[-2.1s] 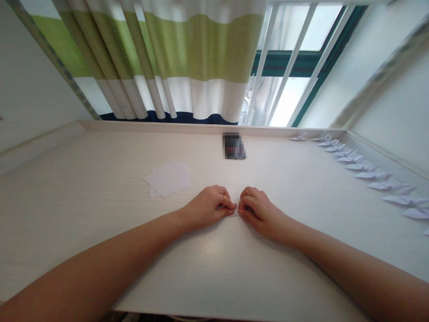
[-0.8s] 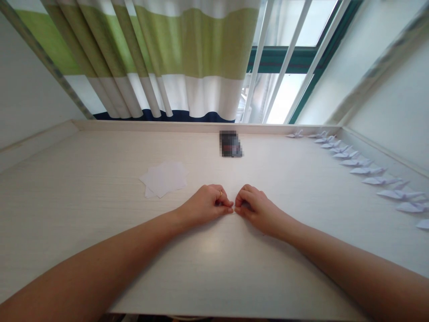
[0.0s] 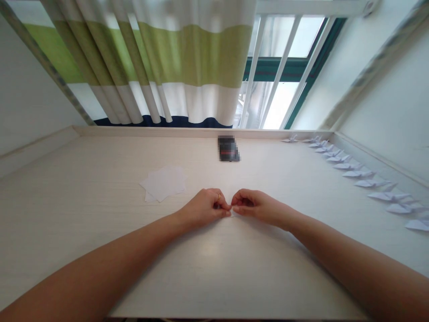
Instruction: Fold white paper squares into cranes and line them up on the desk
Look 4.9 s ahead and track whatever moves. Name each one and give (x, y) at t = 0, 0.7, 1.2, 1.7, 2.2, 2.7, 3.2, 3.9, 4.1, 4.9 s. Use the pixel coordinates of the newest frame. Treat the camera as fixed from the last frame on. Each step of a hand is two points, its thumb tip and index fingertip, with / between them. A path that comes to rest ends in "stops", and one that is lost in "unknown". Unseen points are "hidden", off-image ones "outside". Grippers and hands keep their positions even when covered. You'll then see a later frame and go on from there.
white paper crane: (233, 212) (232, 213) (232, 212) (232, 190) (229, 188) (229, 191) (231, 192) (229, 192) (229, 191) (231, 190)
left hand: (232, 213)/(230, 214) (229, 217)/(231, 214) (230, 216)/(230, 209) (233, 194)/(225, 182) (235, 196)/(231, 193) (238, 203)/(237, 198) (234, 195)/(228, 197) (232, 198)/(226, 201) (233, 198)/(228, 202) (235, 197)/(235, 197)
right hand: (236, 208)/(233, 208) (240, 212)/(234, 209) (241, 214)/(237, 211) (243, 187)/(250, 175) (234, 194)/(234, 196) (238, 196)/(234, 198) (239, 194)/(236, 195) (237, 197)/(237, 201) (237, 196)/(237, 201) (236, 195)/(235, 197)

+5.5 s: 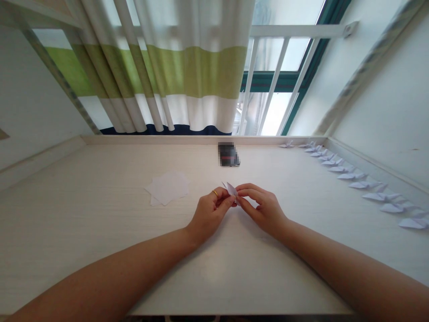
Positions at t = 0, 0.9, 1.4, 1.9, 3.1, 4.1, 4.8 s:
left hand: (235, 197)/(237, 198) (234, 197)/(236, 202) (234, 196)/(236, 199) (232, 192)/(231, 194) (231, 191)/(231, 191) (237, 198)/(230, 192) (235, 195)/(228, 188)

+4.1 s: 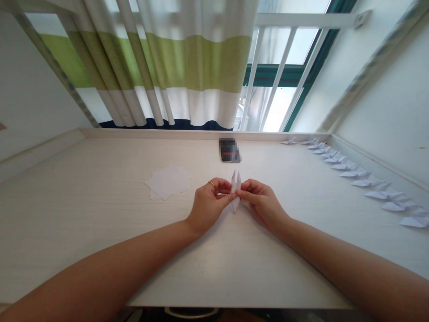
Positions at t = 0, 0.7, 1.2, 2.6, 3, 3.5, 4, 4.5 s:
right hand: (237, 191)/(242, 190) (237, 190)/(239, 194) (232, 193)/(236, 198) (235, 190)/(238, 195) (237, 190)/(236, 185) (238, 197)/(235, 185) (241, 197)/(240, 194) (240, 194)/(243, 198)

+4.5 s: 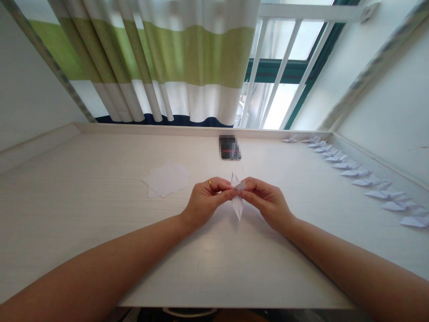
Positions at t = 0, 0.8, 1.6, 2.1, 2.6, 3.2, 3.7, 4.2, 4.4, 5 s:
white paper crane: (237, 195) (236, 197) (236, 201) (233, 202) (232, 199) (239, 197) (231, 186) (226, 181) (232, 190) (238, 197)
left hand: (237, 192)/(234, 191) (237, 189)/(231, 191) (239, 190)/(233, 181) (235, 185)/(235, 190) (234, 184)/(233, 188) (237, 187)/(230, 185) (239, 192)/(237, 192) (229, 181)/(228, 184) (232, 183)/(234, 185) (234, 189)/(233, 187)
right hand: (241, 193)/(244, 197) (238, 190)/(244, 194) (237, 193)/(249, 183) (235, 194)/(245, 184) (229, 196)/(238, 199) (236, 194)/(247, 205) (239, 192)/(237, 191) (230, 206)/(225, 187) (244, 197)/(230, 185) (241, 196)/(235, 194)

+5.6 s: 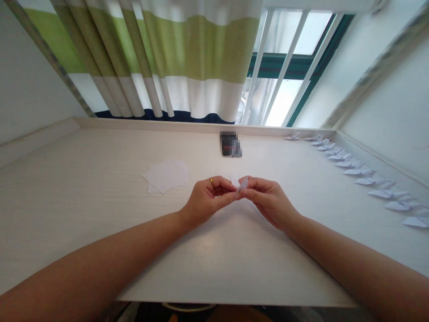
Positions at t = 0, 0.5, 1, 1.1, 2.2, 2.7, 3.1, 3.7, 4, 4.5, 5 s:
left hand: (239, 196)/(234, 191) (238, 191)/(232, 189) (237, 187)/(227, 182) (237, 187)/(228, 181) (240, 190)/(238, 179) (241, 194)/(238, 186) (240, 192)/(231, 188) (237, 188)/(234, 181) (236, 185)/(231, 183) (237, 188)/(229, 181) (238, 192)/(236, 185)
right hand: (242, 191)/(242, 193) (238, 190)/(241, 193) (238, 189)/(243, 191) (236, 189)/(243, 191) (241, 187)/(237, 188) (241, 189)/(242, 195) (237, 197)/(241, 195) (241, 189)/(245, 188) (242, 188)/(248, 180) (240, 191)/(242, 184) (242, 190)/(242, 187)

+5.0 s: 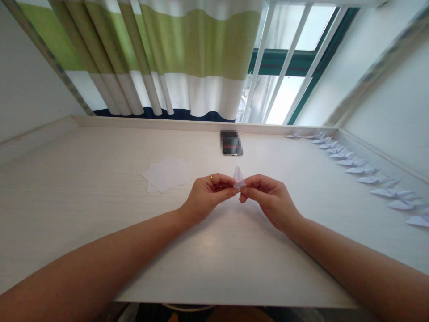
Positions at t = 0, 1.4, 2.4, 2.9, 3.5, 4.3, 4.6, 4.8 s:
left hand: (239, 191)/(237, 184) (239, 190)/(230, 185) (237, 185)/(237, 183) (237, 183)/(232, 180) (239, 186)/(231, 180) stops
right hand: (243, 189)/(243, 186) (240, 192)/(245, 179) (241, 189)/(238, 185) (242, 191)/(231, 188) (241, 188)/(245, 184) (242, 189)/(245, 180) stops

